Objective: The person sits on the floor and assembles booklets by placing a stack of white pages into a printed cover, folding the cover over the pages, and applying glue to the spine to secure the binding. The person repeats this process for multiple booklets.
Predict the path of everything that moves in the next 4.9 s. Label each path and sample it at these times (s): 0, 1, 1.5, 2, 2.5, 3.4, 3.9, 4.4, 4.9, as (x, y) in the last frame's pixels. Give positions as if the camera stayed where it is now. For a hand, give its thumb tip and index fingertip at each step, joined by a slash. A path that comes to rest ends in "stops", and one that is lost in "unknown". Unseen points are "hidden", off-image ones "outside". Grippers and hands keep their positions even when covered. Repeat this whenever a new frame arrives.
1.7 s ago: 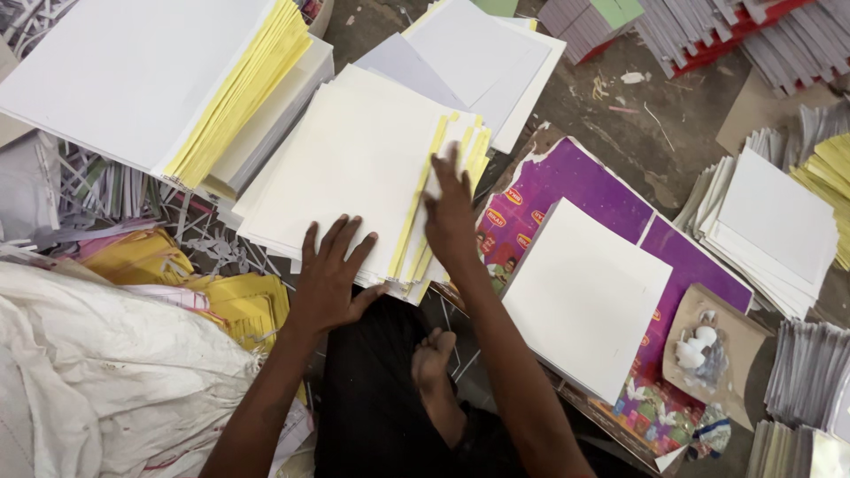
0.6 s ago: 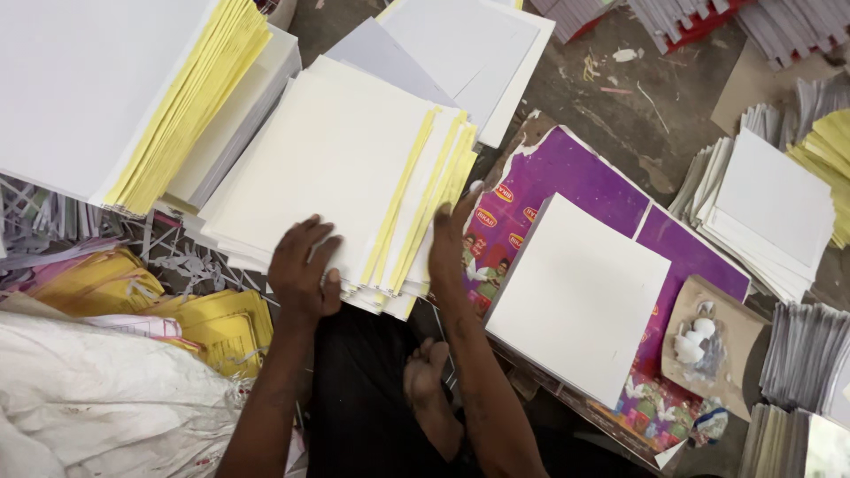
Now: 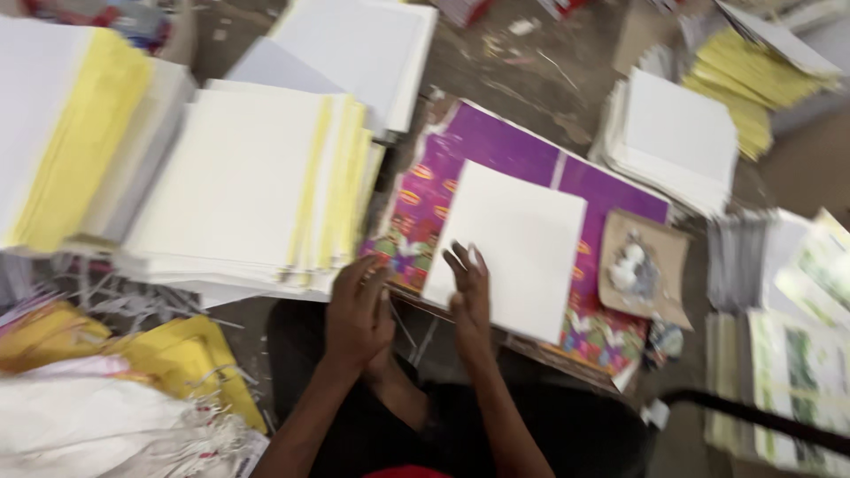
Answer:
left hand: (383, 288)/(387, 266) (528, 269)/(539, 247) (526, 269)/(538, 249) (525, 271)/(540, 254) (559, 288)/(527, 254) (545, 278)/(531, 262) (550, 274)/(536, 273) (546, 275)/(533, 258) (539, 275)/(532, 258)
right hand: (457, 293)/(473, 249) (582, 210)/(567, 198) (568, 255)/(555, 237) (538, 373)/(539, 327) (561, 372)/(577, 340) (564, 306)/(597, 281) (552, 301)/(589, 278) (550, 262)/(601, 233) (553, 210)/(597, 174)

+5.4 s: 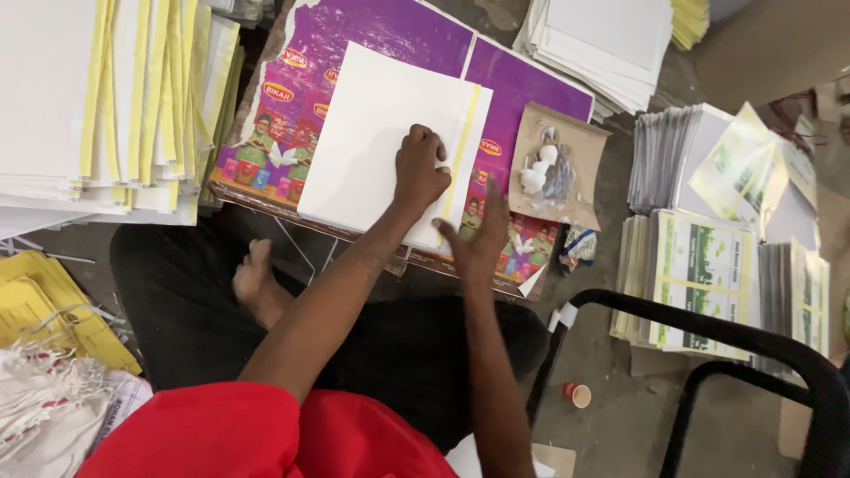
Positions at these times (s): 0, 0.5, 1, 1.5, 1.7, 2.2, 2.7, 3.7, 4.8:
white folded sheet with yellow edge strip: (393, 146) (390, 150) (391, 142) (393, 149) (393, 146) (392, 148) (177, 70) (30, 88) (30, 88)
left hand: (446, 170)/(437, 158) (445, 170)/(444, 156) (446, 165)/(444, 154) (440, 169)/(444, 158) (440, 169)/(444, 161) (428, 148)/(431, 132) (107, 61)/(75, 44) (372, 209)/(379, 175) (429, 165)/(442, 149)
right hand: (434, 224)/(491, 180) (450, 231)/(473, 197) (478, 84)/(483, 51) (488, 118)/(503, 80) (485, 120)/(499, 81) (453, 163)/(502, 115) (386, 178)/(444, 130) (548, 207)/(540, 185) (489, 165)/(492, 138)

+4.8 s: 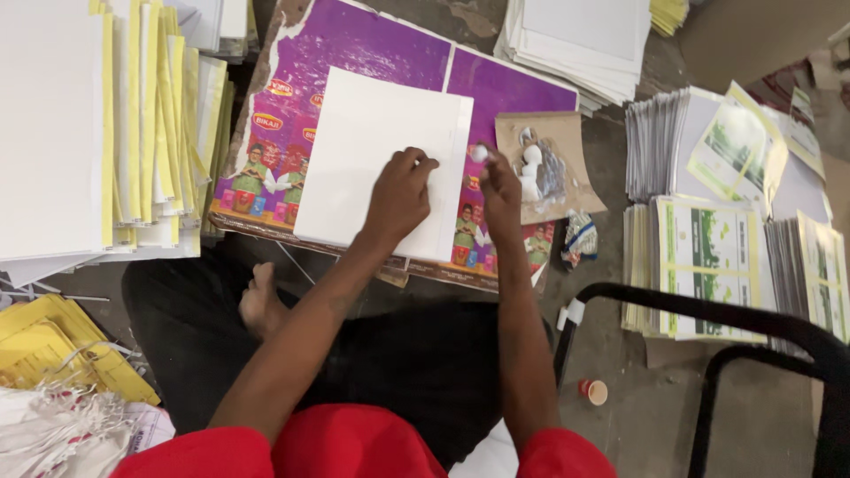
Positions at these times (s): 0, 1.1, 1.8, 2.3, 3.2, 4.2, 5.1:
left hand: (423, 183)/(434, 166) (424, 178)/(434, 158) (459, 193)/(423, 156) (440, 179)/(431, 182) (435, 174)/(423, 168) (435, 166)/(425, 152) (344, 150)/(305, 124)
right hand: (483, 176)/(482, 149) (468, 223)/(451, 210) (475, 277)/(476, 252) (465, 207)/(495, 174) (451, 95)/(491, 49) (426, 259)/(481, 221) (455, 208)/(489, 171)

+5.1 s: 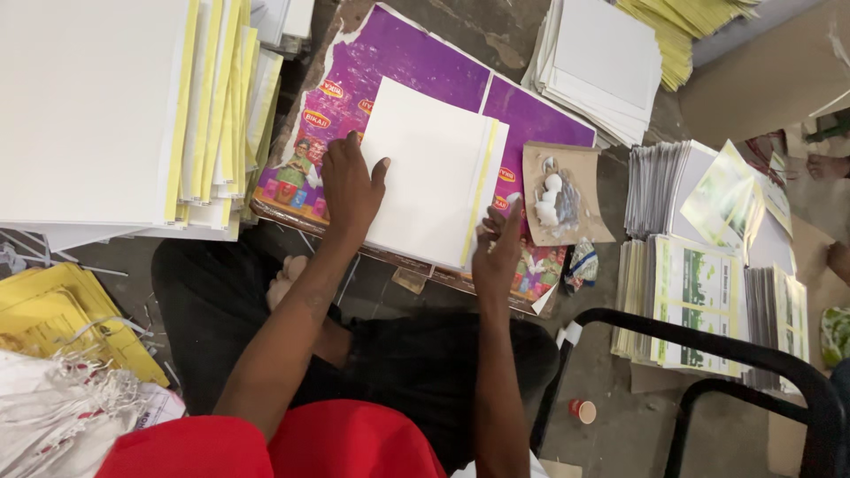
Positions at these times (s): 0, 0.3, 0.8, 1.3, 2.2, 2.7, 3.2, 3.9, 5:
white folded sheet with yellow edge strip: (425, 173) (426, 168) (426, 165) (383, 108) (100, 109) stops
left hand: (385, 162)/(352, 133) (382, 165)/(360, 139) (381, 167)/(361, 138) (292, 121)/(293, 117) (445, 186)/(454, 171) (460, 184)/(470, 167) (457, 184)/(468, 170) (453, 185)/(465, 174) (480, 195)/(461, 173)
right hand: (482, 227)/(520, 196) (474, 219)/(515, 189) (463, 215)/(510, 187) (452, 218)/(540, 204) (518, 163)/(516, 146) (506, 133)/(502, 122) (496, 211)/(480, 198) (494, 188)/(492, 160) (486, 263)/(510, 238)

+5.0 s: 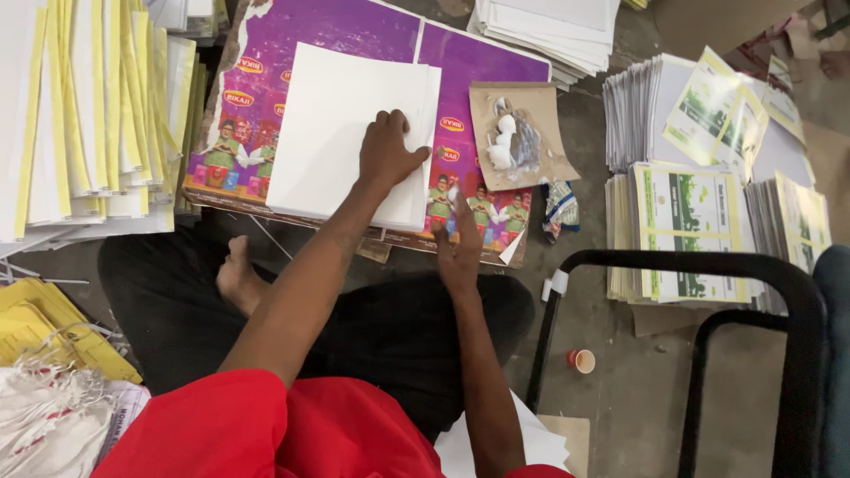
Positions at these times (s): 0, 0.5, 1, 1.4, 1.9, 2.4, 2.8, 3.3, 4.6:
white folded sheet with yellow edge strip: (351, 135) (354, 129) (355, 127) (349, 132) (360, 132) (364, 144) (365, 146) (366, 136) (86, 33)
left hand: (427, 154)/(403, 134) (413, 149)/(405, 151) (414, 149)/(400, 139) (407, 147)/(407, 126) (415, 153)/(415, 145) (417, 155)/(415, 150) (411, 156)/(414, 152) (401, 144)/(417, 142) outside
right hand: (434, 220)/(454, 190) (436, 167)/(464, 136) (421, 117)/(460, 68) (424, 72)/(449, 18) (422, 188)/(456, 137) (414, 228)/(431, 180) (426, 191)/(461, 154) (424, 175)/(449, 145) (376, 191)/(436, 144)

